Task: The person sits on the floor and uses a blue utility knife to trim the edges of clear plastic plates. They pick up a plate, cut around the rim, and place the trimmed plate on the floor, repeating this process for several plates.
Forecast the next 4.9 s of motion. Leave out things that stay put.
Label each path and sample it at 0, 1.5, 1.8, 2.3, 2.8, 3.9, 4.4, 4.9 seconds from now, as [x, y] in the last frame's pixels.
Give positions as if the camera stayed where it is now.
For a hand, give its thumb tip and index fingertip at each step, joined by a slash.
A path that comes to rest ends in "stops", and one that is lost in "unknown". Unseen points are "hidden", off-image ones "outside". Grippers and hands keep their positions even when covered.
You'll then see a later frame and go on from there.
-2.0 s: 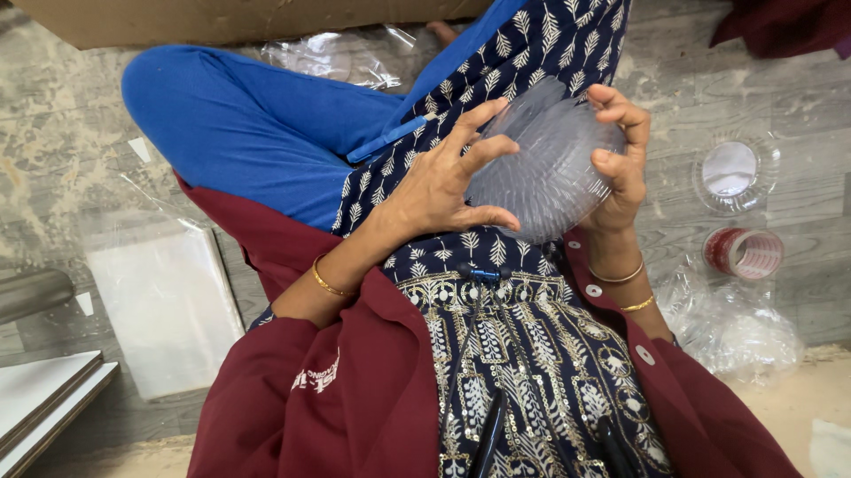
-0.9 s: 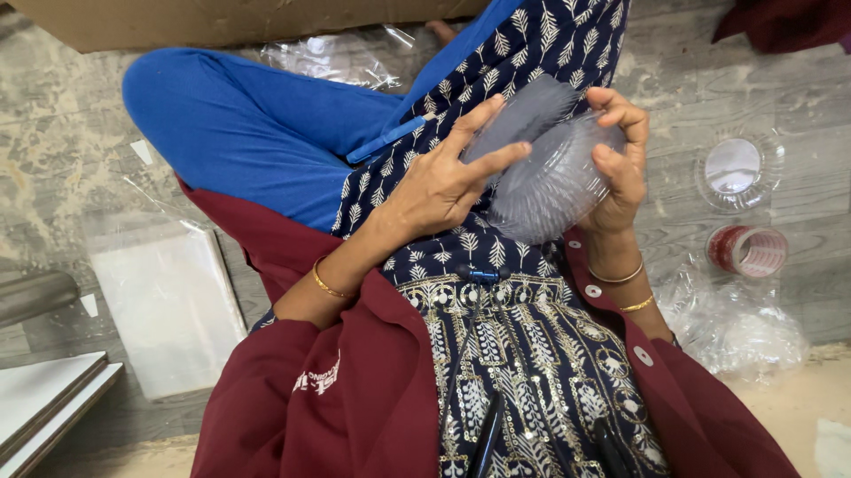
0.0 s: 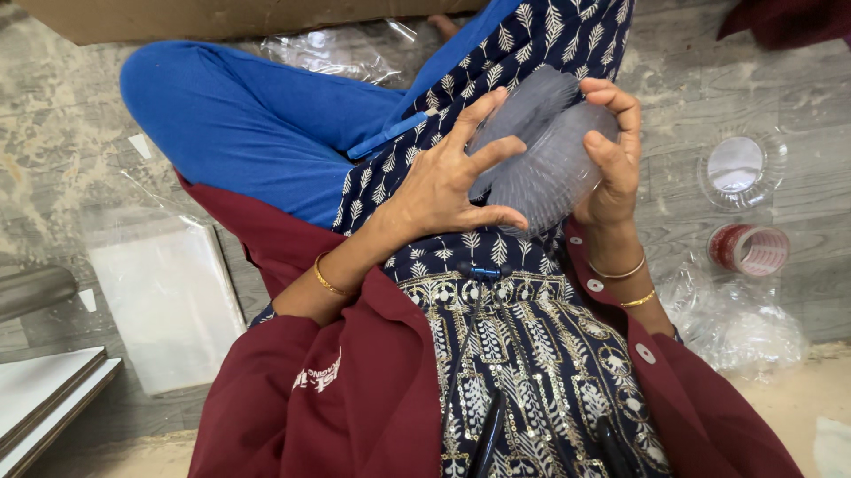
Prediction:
left hand: [523, 227]/[520, 150] [523, 231]/[526, 155] [523, 230]/[526, 154] [522, 229]/[526, 155] [520, 223]/[523, 154] [533, 236]/[534, 163] stops

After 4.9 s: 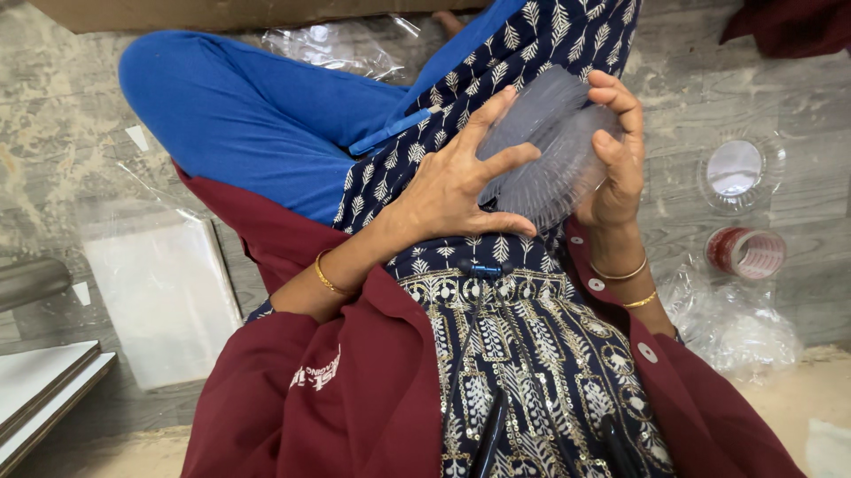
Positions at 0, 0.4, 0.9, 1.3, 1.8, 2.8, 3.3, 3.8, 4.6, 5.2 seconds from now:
stack of clear plastic plates: [540, 139] [540, 139] [534, 124] [522, 114] [495, 118] [461, 65] [456, 37] [459, 42] stops
clear plastic plate: hidden hidden [562, 177] [572, 174] [575, 112] outside outside outside stops
left hand: [533, 232]/[536, 157] [510, 198]/[547, 133] [503, 176]/[529, 154] [483, 157]/[514, 130] [460, 127]/[473, 110] [424, 63]/[426, 42] [418, 35]/[422, 36] [421, 39]/[426, 34] [423, 40]/[427, 35] [424, 41]/[429, 42]
right hand: [601, 141]/[596, 95] [602, 144]/[603, 92] [616, 135]/[608, 101] [632, 161]/[614, 102] [616, 90]/[635, 76] outside outside outside outside outside

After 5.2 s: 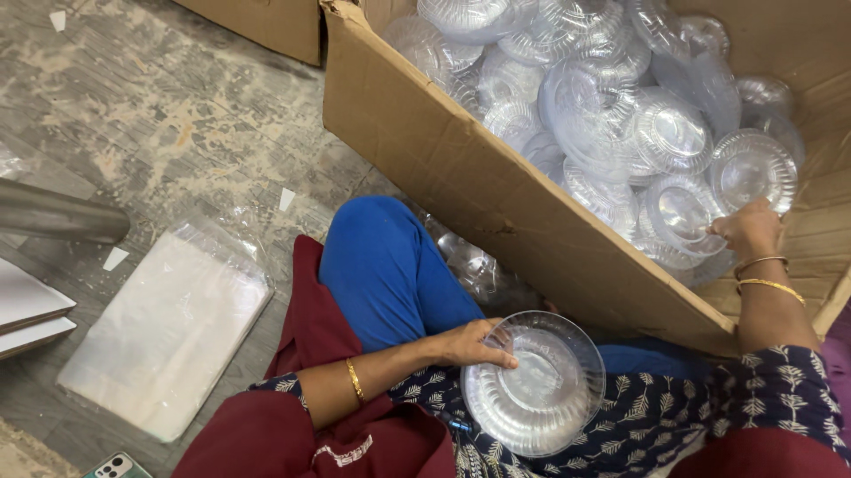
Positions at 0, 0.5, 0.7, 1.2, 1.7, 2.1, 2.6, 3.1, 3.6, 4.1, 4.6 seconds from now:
stack of clear plastic plates: [535, 382] [532, 384] [532, 384] [530, 386] [528, 390] [527, 388] [527, 388] [528, 388] [529, 394] [535, 426] [541, 466]
clear plastic plate: [753, 174] [753, 174] [754, 174] [756, 172] [760, 182] [759, 180] [760, 178] [762, 178] [817, 163] outside outside
clear plastic plate: [685, 214] [686, 216] [688, 214] [695, 211] [691, 215] [691, 215] [685, 217] [673, 206] [755, 198] outside outside
left hand: [513, 367]/[512, 350] [511, 368]/[513, 344] [511, 367]/[514, 340] [509, 369]/[514, 346] [507, 373]/[513, 346] [508, 372]/[514, 343] [508, 371]/[513, 345] [509, 370]/[515, 347] [509, 377]/[515, 338] [515, 423]/[503, 394] [521, 468]/[499, 444]
right hand: [702, 225]/[749, 212] [704, 221]/[750, 209] [708, 217]/[732, 227] [756, 194]/[768, 187] [756, 192]/[762, 194] [697, 211]/[715, 221] [703, 215]/[720, 227] [699, 197]/[707, 202] [834, 193]/[842, 189] outside outside

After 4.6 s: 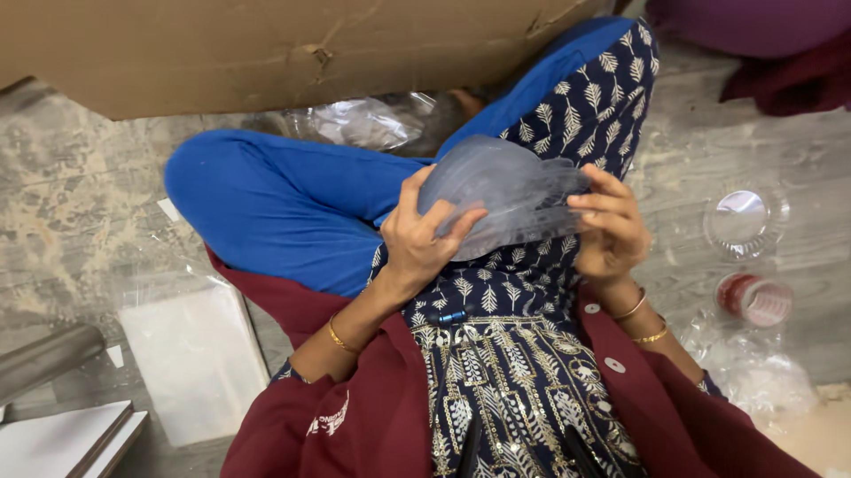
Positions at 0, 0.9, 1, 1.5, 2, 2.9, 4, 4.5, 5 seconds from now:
stack of clear plastic plates: [495, 197] [497, 206] [498, 207] [496, 235] [554, 239] [572, 253] [558, 265] [553, 270] [548, 273]
left hand: [483, 212]/[451, 210] [486, 241]/[458, 195] [487, 237]/[451, 182] [475, 223]/[443, 169] [530, 230]/[524, 177] [548, 243]/[551, 184] [516, 243]/[522, 200] [512, 251]/[520, 212] [499, 261]/[507, 218]
right hand: [580, 212]/[591, 211] [553, 197]/[567, 171] [553, 199]/[566, 178] [530, 236]/[570, 187] [597, 224]/[612, 195] [622, 250]/[640, 213] [636, 273]/[634, 249] [628, 269]/[629, 254] [626, 272]/[618, 260]

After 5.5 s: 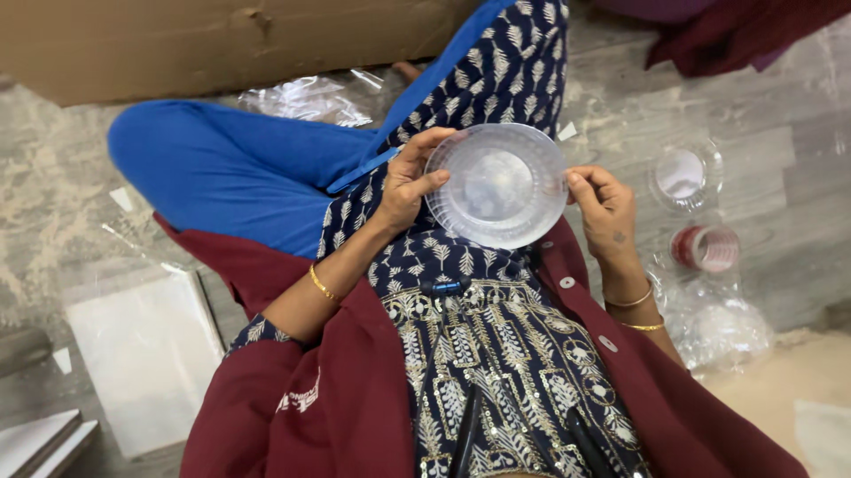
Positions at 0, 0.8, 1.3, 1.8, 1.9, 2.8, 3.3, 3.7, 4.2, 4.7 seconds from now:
blue utility knife: [363, 171] [363, 171] [363, 171] [385, 156] [380, 135] [407, 140] [409, 166] [402, 215] [414, 171] [407, 209]
clear plastic plate: hidden [519, 186] [674, 112] [657, 107] [636, 109] [498, 213] [488, 226] [485, 253] [493, 240] [487, 252]
left hand: [447, 178]/[451, 134] [459, 176]/[464, 134] [459, 160]/[460, 121] [379, 163]/[377, 146] [378, 150]/[371, 135] [439, 220]/[430, 142] [439, 239]/[424, 160] [431, 270]/[406, 217] [430, 235]/[433, 159] [428, 256]/[424, 207]
right hand: [572, 176]/[562, 177] [590, 165]/[583, 159] [756, 134]/[765, 117] [713, 125]/[721, 116] [673, 136]/[698, 111] [497, 159]/[485, 155] [483, 177]/[470, 177] [477, 200]/[465, 200] [478, 187]/[470, 190] [471, 201]/[463, 204]

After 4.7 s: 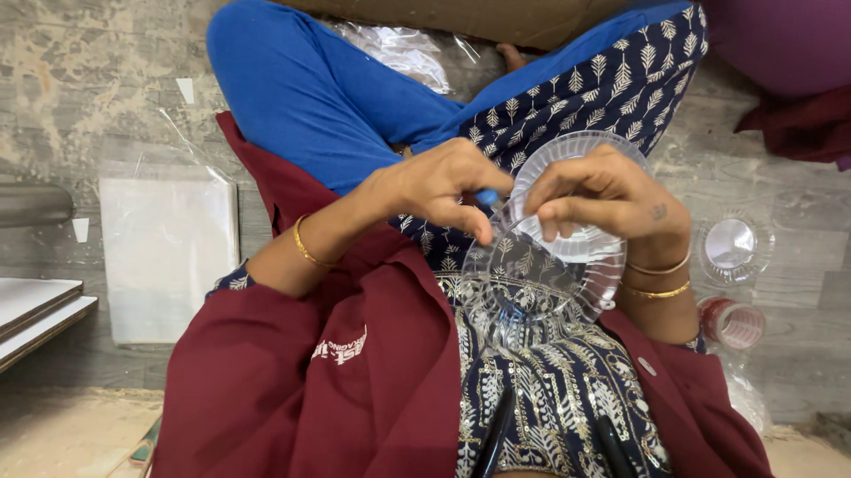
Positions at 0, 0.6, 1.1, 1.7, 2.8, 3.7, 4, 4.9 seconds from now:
blue utility knife: [485, 198] [499, 182] [470, 212] [446, 156] [479, 193] [471, 215] [466, 244] [473, 231]
clear plastic plate: [544, 266] [542, 267] [538, 273] [535, 199] [546, 253] [542, 265] [551, 259] [561, 251]
left hand: [486, 251]/[492, 201] [477, 262]/[492, 187] [471, 265]/[467, 213] [492, 168]/[503, 135] [476, 281]/[486, 194] [469, 300]/[476, 215] [478, 311]/[472, 235] [486, 321]/[483, 231]
right hand: [547, 211]/[536, 211] [545, 210]/[536, 211] [540, 214]/[530, 214] [592, 182]/[582, 143] [598, 207]/[584, 158] [588, 219]/[573, 177] [602, 214]/[594, 167] [608, 211]/[602, 164]

